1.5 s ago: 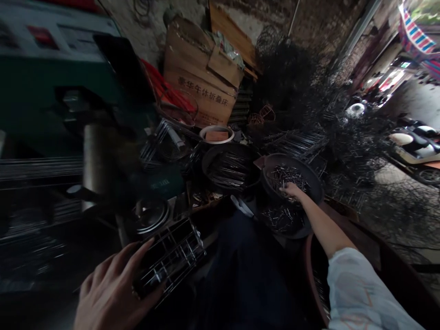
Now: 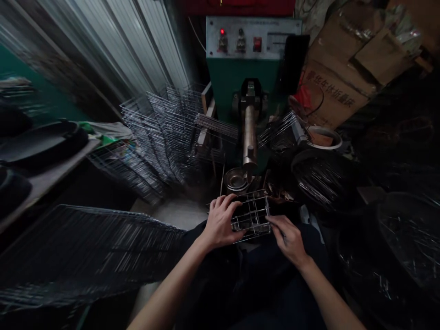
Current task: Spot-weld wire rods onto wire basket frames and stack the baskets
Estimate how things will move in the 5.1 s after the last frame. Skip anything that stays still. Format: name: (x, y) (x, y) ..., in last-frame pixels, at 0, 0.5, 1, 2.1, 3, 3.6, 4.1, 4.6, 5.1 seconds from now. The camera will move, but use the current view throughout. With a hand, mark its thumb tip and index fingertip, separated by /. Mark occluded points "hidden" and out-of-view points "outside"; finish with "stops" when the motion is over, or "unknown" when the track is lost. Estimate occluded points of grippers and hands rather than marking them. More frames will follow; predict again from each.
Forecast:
small wire basket frame: (249, 216) (239, 211) (236, 205) (236, 209) (239, 206) (237, 199) (238, 190) (241, 189) (230, 190)
short wire rod: (267, 212) (257, 206) (253, 198) hidden hidden hidden hidden hidden hidden
left hand: (242, 231)/(242, 205) (230, 228)/(230, 205) (229, 217)/(228, 195) (226, 214)/(227, 192) (228, 212)/(228, 191) (228, 203)/(228, 184) (229, 194)/(228, 176) (225, 199)/(222, 173) (215, 208)/(206, 183)
right hand: (275, 226)/(266, 218) (264, 223)/(255, 219) (257, 210)/(249, 207) (255, 208)/(248, 206) (255, 204)/(249, 202) (253, 194)/(249, 194) (254, 186)/(252, 188) (261, 188)/(259, 189) (266, 214)/(269, 213)

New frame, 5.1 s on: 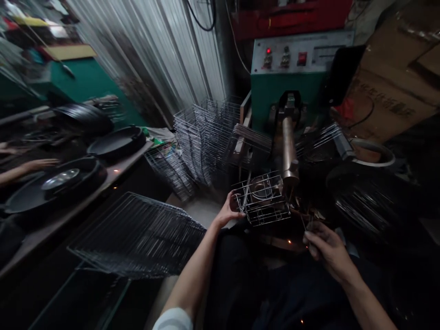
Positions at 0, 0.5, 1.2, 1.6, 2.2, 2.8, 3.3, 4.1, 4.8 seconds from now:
small wire basket frame: (261, 199) (296, 226) (306, 223) (304, 223) (301, 212) (298, 203) (292, 200) (282, 200) (270, 207)
short wire rod: (303, 225) (280, 228) (290, 221) (287, 220) (284, 210) hidden hidden hidden hidden
left hand: (246, 215)/(238, 189) (281, 239)/(274, 211) (292, 238)/(283, 211) (290, 238)/(281, 211) (287, 226)/(279, 201) (284, 212)/(277, 193) (279, 202)/(273, 183) (261, 226)/(253, 194) (248, 223)/(246, 196)
right hand: (305, 232)/(307, 231) (285, 235)/(279, 234) (299, 235)/(286, 229) (297, 234)/(285, 230) (293, 221)/(282, 218) (288, 205)/(287, 204) (291, 196)/(292, 199) (311, 220)/(309, 218) (309, 236)/(314, 236)

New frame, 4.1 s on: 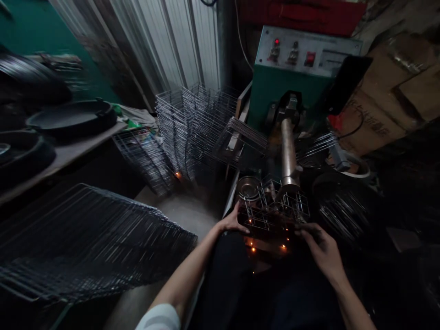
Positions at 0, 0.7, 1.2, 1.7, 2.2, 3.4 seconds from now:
small wire basket frame: (273, 205) (260, 212) (287, 233) (295, 228) (296, 221) (286, 211)
short wire rod: hidden (304, 239) (276, 227) (279, 226) (280, 217) hidden
left hand: (248, 232)/(242, 195) (236, 229)/(234, 198) (270, 246)/(269, 216) (277, 242)/(273, 214) (277, 234)/(272, 208) (272, 212)/(268, 191)
right hand: (303, 230)/(300, 227) (304, 248)/(307, 247) (280, 245)/(273, 240) (289, 243)/(276, 232) (287, 233)/(276, 225) (283, 209)/(282, 211)

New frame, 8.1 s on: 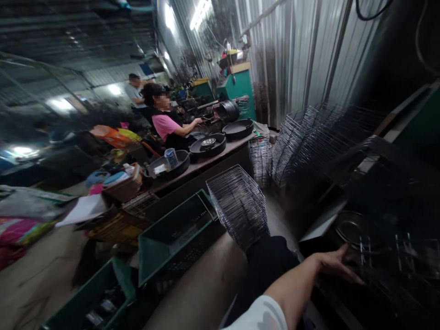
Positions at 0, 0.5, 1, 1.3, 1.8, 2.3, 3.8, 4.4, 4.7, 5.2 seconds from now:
small wire basket frame: hidden (394, 264) (377, 276) (396, 295) outside outside outside outside outside outside

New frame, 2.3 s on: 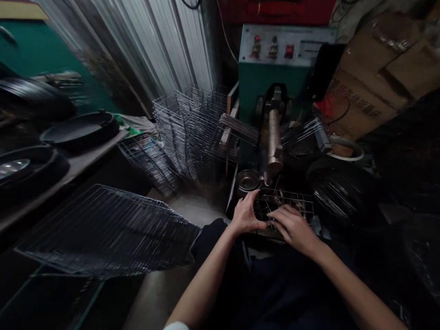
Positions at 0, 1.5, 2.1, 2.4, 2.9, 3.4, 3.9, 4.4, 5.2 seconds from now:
small wire basket frame: (283, 212) (288, 202) (287, 198) (286, 198) (280, 193) (276, 189) (276, 187) (270, 190) (272, 191)
left hand: (269, 223)/(261, 188) (271, 219)/(263, 186) (272, 213)/(263, 181) (271, 212)/(263, 181) (269, 198)/(259, 173) (268, 191)/(257, 167) (267, 191)/(258, 165) (248, 185)/(236, 163) (264, 197)/(251, 171)
right hand: (274, 221)/(268, 218) (280, 218)/(269, 212) (278, 209)/(268, 204) (277, 208)/(268, 203) (274, 192)/(273, 188) (275, 186)/(278, 183) (275, 185)/(279, 181) (293, 191)/(295, 186) (371, 289)/(373, 286)

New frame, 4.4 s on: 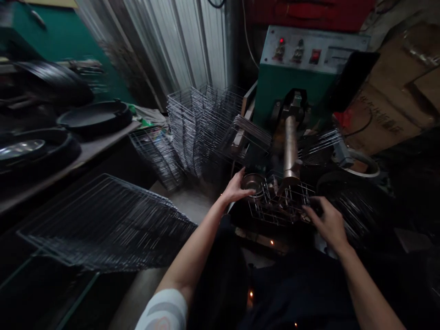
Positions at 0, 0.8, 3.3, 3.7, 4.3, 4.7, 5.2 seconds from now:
small wire basket frame: (279, 201) (280, 202) (271, 198) (287, 198) (289, 207) (283, 214) (275, 214)
short wire rod: hidden hidden hidden hidden (337, 234) (290, 222) (281, 218)
left hand: (256, 193)/(246, 168) (272, 207)/(261, 178) (264, 219)/(252, 182) (270, 211)/(260, 174) (270, 220)/(264, 186) (261, 233)/(255, 195) (254, 233)/(247, 197)
right hand: (305, 206)/(308, 201) (380, 324)/(383, 320) unknown

